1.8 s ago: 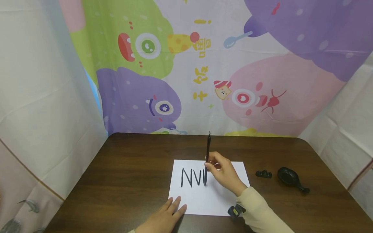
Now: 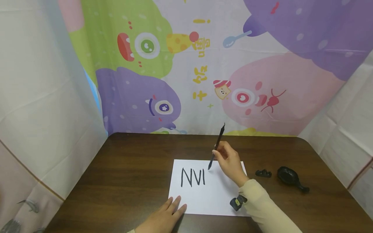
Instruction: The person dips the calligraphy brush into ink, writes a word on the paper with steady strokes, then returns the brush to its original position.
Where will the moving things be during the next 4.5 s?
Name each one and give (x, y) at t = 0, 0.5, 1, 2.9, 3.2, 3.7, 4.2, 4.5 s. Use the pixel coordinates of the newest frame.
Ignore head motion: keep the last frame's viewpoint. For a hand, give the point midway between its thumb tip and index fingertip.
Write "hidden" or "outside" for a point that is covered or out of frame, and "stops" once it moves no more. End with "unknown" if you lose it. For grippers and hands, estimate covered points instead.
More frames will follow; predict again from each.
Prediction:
black calligraphy brush: (217, 147) (215, 148) (215, 149) (213, 156) (213, 157) (213, 157) (218, 148) (217, 148)
right hand: (210, 148) (210, 148) (209, 150) (207, 157) (207, 158) (209, 158) (212, 150) (211, 150)

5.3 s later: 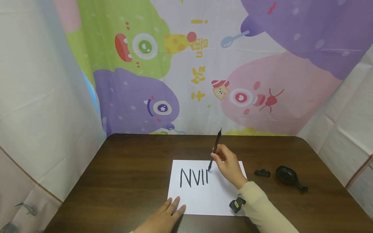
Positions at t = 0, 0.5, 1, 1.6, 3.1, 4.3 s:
black calligraphy brush: (215, 150) (215, 150) (215, 152) (213, 153) (211, 155) (227, 147)
right hand: (210, 151) (210, 152) (210, 152) (208, 153) (206, 154) (221, 149)

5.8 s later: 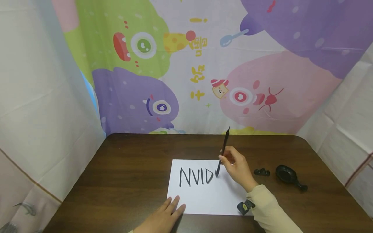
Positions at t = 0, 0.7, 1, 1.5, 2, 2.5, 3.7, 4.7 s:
black calligraphy brush: (223, 152) (222, 154) (221, 155) (221, 156) (231, 148) (231, 148) (228, 152) (226, 157)
right hand: (217, 153) (216, 156) (215, 157) (216, 158) (224, 150) (225, 150) (222, 153) (220, 159)

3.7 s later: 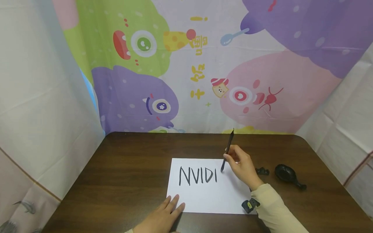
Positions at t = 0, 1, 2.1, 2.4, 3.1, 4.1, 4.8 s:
black calligraphy brush: (228, 151) (226, 156) (231, 151) (235, 147) (233, 149) (233, 153) (235, 157)
right hand: (221, 152) (219, 158) (224, 152) (227, 149) (226, 150) (227, 154) (229, 158)

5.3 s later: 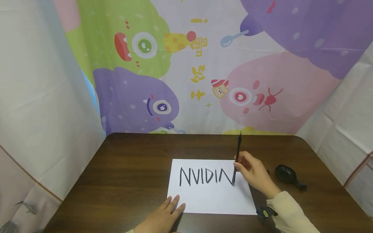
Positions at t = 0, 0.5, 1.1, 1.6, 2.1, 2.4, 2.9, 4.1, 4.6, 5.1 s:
black calligraphy brush: (237, 159) (244, 150) (236, 151) (235, 151) (235, 152) (235, 152) (237, 152) (257, 138) (265, 134) (266, 141)
right hand: (231, 160) (236, 152) (229, 152) (227, 153) (228, 153) (229, 153) (230, 153) (250, 136) (259, 131) (260, 135)

